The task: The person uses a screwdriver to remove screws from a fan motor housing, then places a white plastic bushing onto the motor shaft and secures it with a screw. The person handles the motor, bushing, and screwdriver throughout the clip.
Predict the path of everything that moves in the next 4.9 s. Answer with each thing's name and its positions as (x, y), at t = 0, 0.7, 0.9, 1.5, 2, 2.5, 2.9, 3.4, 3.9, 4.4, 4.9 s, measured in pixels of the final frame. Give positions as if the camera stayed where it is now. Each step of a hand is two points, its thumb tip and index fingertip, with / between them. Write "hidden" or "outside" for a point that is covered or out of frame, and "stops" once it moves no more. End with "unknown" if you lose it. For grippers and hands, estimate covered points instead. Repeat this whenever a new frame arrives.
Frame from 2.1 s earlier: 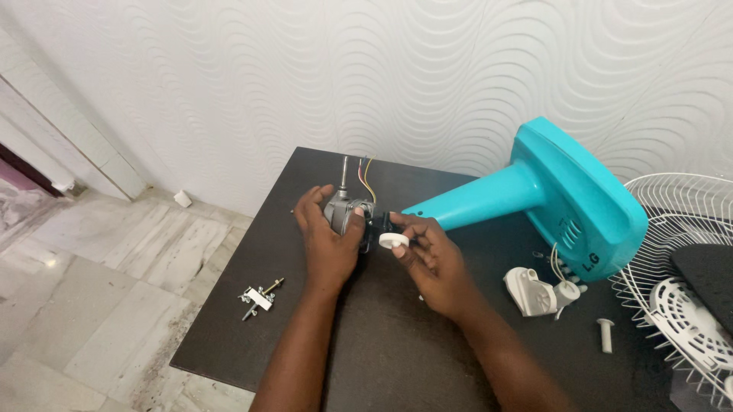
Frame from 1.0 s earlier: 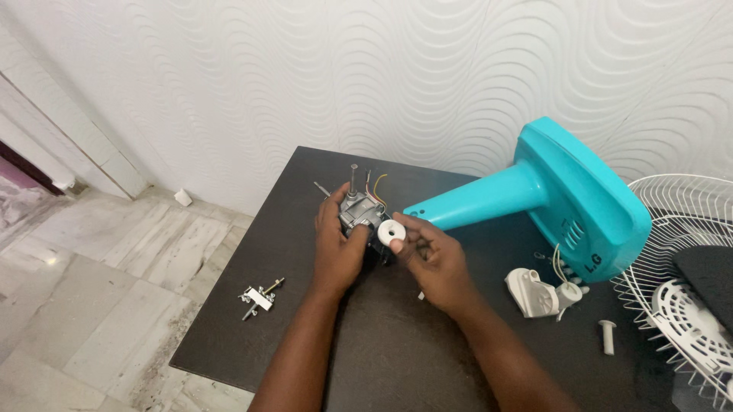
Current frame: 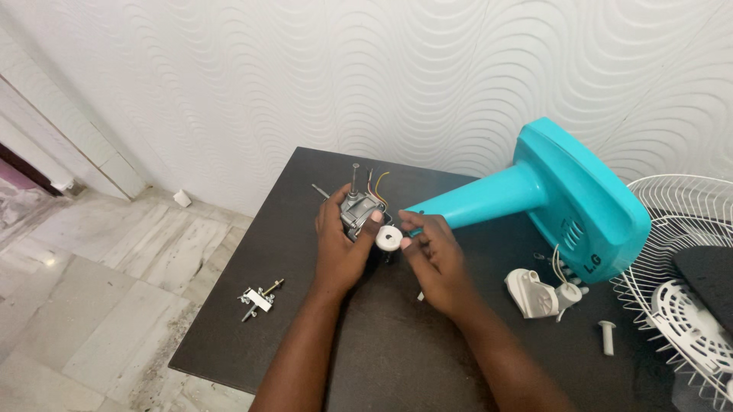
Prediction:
grey metal fan motor: (363, 215) (362, 215) (361, 216) (356, 217) (356, 216) (351, 226) stops
round white plastic bushing: (388, 238) (390, 237) (388, 238) (372, 245) (375, 244) (374, 248) stops
small flat metal bracket: (259, 300) (259, 300) (259, 300) (259, 300) (259, 300) (259, 300) (259, 300) (259, 300) (259, 300) (261, 301) (277, 304)
left hand: (380, 216)/(350, 187) (372, 214)/(347, 191) (362, 214)/(348, 189) (351, 217)/(344, 189) (353, 216)/(339, 190) (347, 248)/(313, 218) (318, 312)/(316, 302) (276, 317)/(229, 315) (277, 316)/(240, 297) (281, 314)/(242, 289) (293, 317)/(263, 291)
right hand: (404, 243)/(400, 215) (396, 250)/(404, 213) (408, 234)/(406, 209) (392, 250)/(393, 221) (382, 273)/(383, 229) (379, 266)/(379, 229) (374, 270)/(381, 234) stops

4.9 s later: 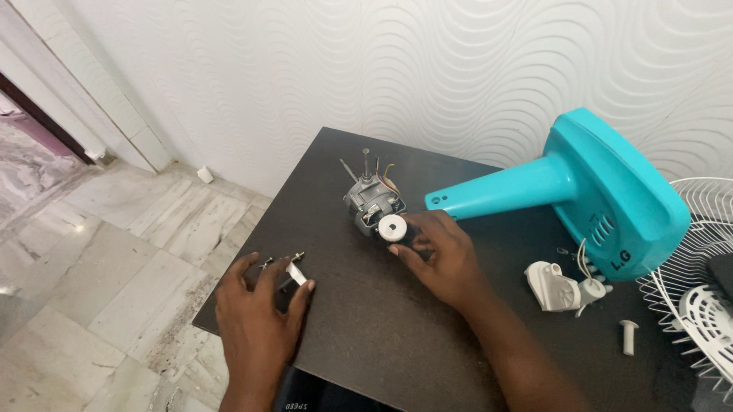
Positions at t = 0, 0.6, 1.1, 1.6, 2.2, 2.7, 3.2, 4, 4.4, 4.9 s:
small silver screw: hidden (272, 268) (272, 268) (273, 268) hidden hidden (391, 225) stops
left hand: (311, 288)/(284, 261) (317, 292)/(271, 253) (275, 279)/(264, 260) (276, 275)/(269, 265) (319, 252)/(314, 244) (380, 233)/(395, 210) (384, 232)/(391, 213) (385, 239)/(377, 220) (389, 242)/(384, 229) (388, 232)/(383, 228)

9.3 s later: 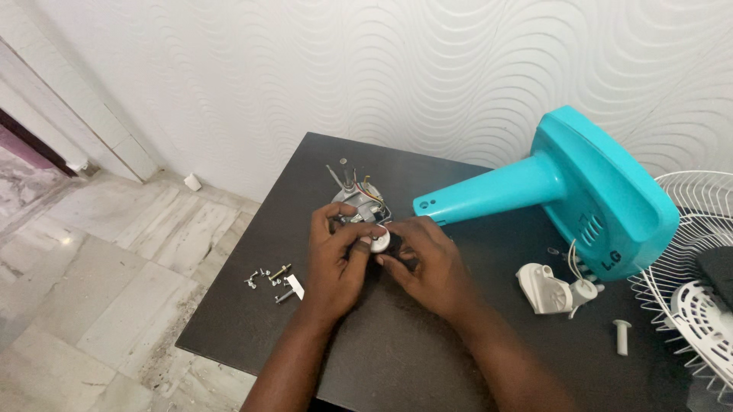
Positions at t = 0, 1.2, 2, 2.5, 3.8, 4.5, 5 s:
round white plastic bushing: (379, 239) (376, 238) (377, 238) (380, 237) (380, 234) (387, 220) (380, 212)
small silver screw: (376, 237) (375, 236) (376, 238) (377, 235) (380, 234) (388, 218) (381, 212)
left hand: (367, 238)/(379, 230) (365, 242)/(367, 224) (359, 239)/(370, 230) (365, 240)/(380, 231) (345, 219)/(324, 183) (342, 191)/(338, 179) (335, 185)/(329, 171)
right hand: (381, 260)/(384, 224) (380, 260)/(385, 221) (378, 260)/(384, 223) (381, 260)/(385, 223) (390, 250)/(392, 214) (427, 231)/(434, 225) (412, 247)/(417, 241)

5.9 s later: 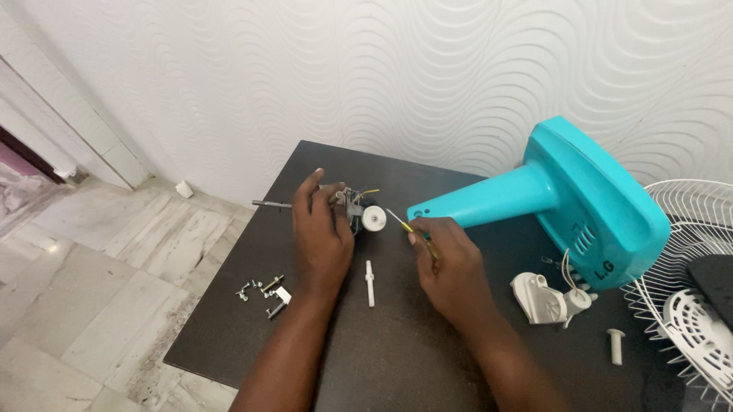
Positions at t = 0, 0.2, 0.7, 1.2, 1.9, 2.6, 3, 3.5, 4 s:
yellow screwdriver: (415, 235) (413, 241) (411, 242) (406, 245) (410, 238) (399, 250) (413, 289) (410, 270) (411, 255)
slim white plastic pin: (370, 283) (370, 283) (370, 283) (370, 283) (370, 283) (370, 283) (370, 283) (424, 327) hidden
left hand: (340, 203)/(339, 188) (337, 202)/(338, 188) (340, 212)/(346, 200) (343, 220)/(341, 199) (353, 205)/(357, 188) (353, 207)/(356, 189) (353, 210)/(358, 191) (348, 206)/(354, 191) (366, 209)/(345, 188)
right hand: (415, 238)/(416, 222) (405, 243)/(411, 230) (403, 247)/(409, 232) (404, 253)/(404, 236) (405, 241)/(412, 227) (398, 267)/(396, 252) (410, 358)/(402, 303) (392, 298)/(402, 280) (401, 271)/(404, 252)

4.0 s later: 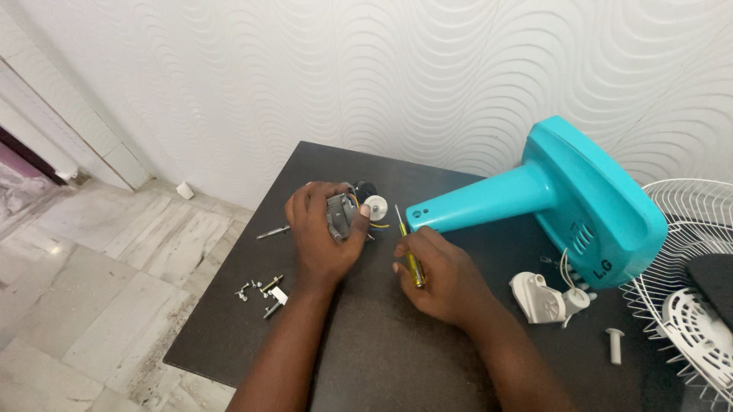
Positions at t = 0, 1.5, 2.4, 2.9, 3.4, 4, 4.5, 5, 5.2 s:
grey metal fan motor: (342, 213) (348, 209) (347, 210) (348, 210) (351, 210) (351, 210) (356, 212) stops
round white plastic bushing: (374, 208) (382, 207) (383, 209) (383, 209) (383, 208) (384, 206) (387, 212) stops
small silver screw: (377, 208) (383, 208) (385, 210) (384, 209) (384, 208) (385, 207) (388, 213) stops
yellow screwdriver: (410, 254) (460, 237) (419, 234) (416, 237) (414, 236) (416, 235) (416, 240) (414, 236) (411, 230)
left hand: (365, 209)/(344, 188) (359, 225)/(347, 191) (360, 225)/(347, 192) (360, 226)/(347, 185) (374, 222)/(350, 186) (362, 224)/(350, 187) (367, 228)/(357, 193) (370, 231)/(363, 195) (370, 230)/(364, 195)
right hand: (399, 270)/(403, 252) (466, 222)/(448, 234) (412, 240)/(418, 228) (411, 246)/(414, 234) (406, 236)/(419, 219) (407, 238)/(419, 232) (401, 238)/(421, 234) (405, 235)/(417, 236) (410, 228)/(417, 240)

